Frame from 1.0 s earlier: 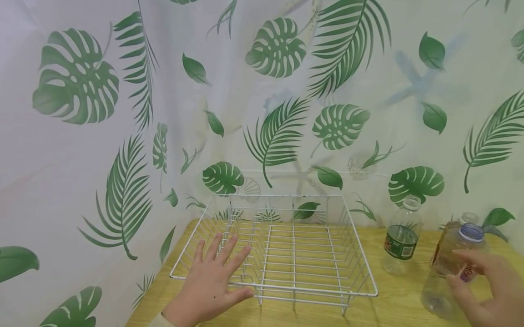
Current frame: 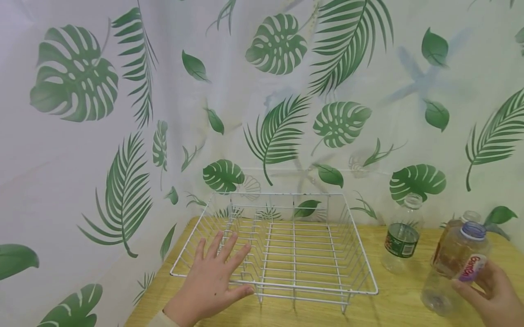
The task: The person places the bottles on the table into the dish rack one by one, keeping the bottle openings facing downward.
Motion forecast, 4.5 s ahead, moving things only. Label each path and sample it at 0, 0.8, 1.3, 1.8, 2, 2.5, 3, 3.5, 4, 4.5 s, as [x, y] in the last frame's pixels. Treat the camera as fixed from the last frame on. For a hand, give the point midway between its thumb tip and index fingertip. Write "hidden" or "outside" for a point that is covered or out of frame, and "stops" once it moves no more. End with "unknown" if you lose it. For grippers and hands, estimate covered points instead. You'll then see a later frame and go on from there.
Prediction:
clear Ganten bottle with purple neck ring: [455, 269] [454, 269] [454, 269] [441, 254] [435, 248] [365, 242] [316, 270] [311, 282] [308, 288] [309, 288]
right hand: [444, 253] [432, 260] [426, 265] unknown

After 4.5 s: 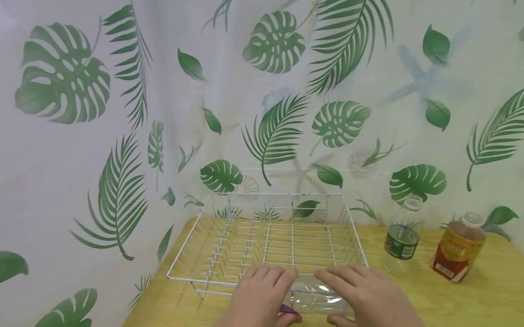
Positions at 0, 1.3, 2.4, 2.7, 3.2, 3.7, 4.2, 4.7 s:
clear Ganten bottle with purple neck ring: [306, 293] [317, 278] [329, 293] [331, 297] [337, 296] [340, 296] [343, 294] [346, 291]
left hand: [305, 283] [306, 275] [323, 298] [326, 303] [322, 287] [275, 246] [207, 223] [201, 236]
right hand: [323, 284] [356, 248] [337, 262] [334, 269] [342, 262] [348, 257] [352, 255] [354, 253]

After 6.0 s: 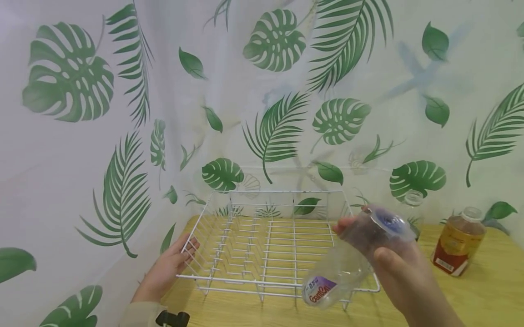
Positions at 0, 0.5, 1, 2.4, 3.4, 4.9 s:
clear Ganten bottle with purple neck ring: [350, 260] [317, 211] [279, 178] [249, 192] [246, 195] [245, 195]
right hand: [366, 220] [320, 177] [285, 149] [257, 171] [260, 169] [384, 179]

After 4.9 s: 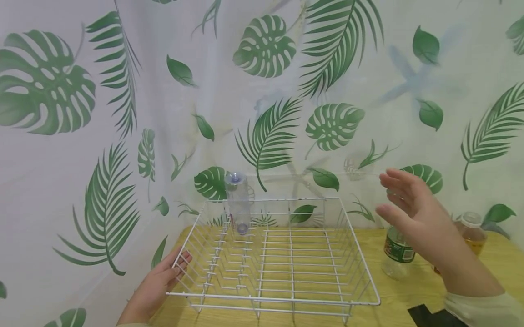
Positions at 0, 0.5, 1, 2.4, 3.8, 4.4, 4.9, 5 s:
clear bottle with green label: [400, 243] [400, 243] [400, 243] [400, 236] [382, 223] [340, 249] [313, 276] [309, 280]
left hand: [196, 247] [196, 248] [196, 248] [196, 248] [196, 235] [259, 241] [305, 268] [308, 271]
right hand: [379, 185] [425, 208] [415, 221] [393, 238] [388, 227] [354, 246] [329, 268] [325, 271]

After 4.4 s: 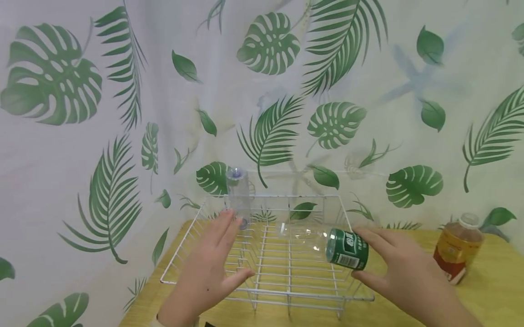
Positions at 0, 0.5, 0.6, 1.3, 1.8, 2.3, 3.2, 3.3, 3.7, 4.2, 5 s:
clear bottle with green label: [336, 246] [309, 271] [305, 275] [301, 280] [299, 278] [298, 270] [329, 285] [328, 286] [329, 288] [333, 287] [343, 277]
left hand: [257, 236] [302, 264] [305, 267] [305, 269] [303, 268] [302, 263] [326, 275] [326, 276] [326, 279] [314, 261] [218, 222]
right hand: [351, 244] [325, 265] [321, 267] [317, 272] [318, 268] [341, 249] [344, 236] [343, 238] [340, 244] [345, 242] [355, 231]

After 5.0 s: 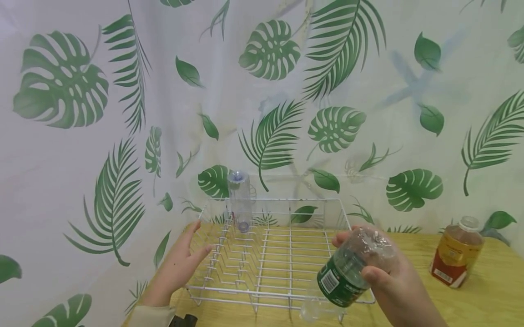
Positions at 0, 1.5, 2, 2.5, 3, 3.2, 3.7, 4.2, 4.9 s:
clear bottle with green label: [343, 277] [324, 261] [286, 223] [246, 206] [241, 216] stops
left hand: [219, 224] [201, 237] stops
right hand: [355, 233] [336, 220] [298, 192] [256, 179] [255, 189] [253, 191] [251, 191] [266, 186] [335, 186]

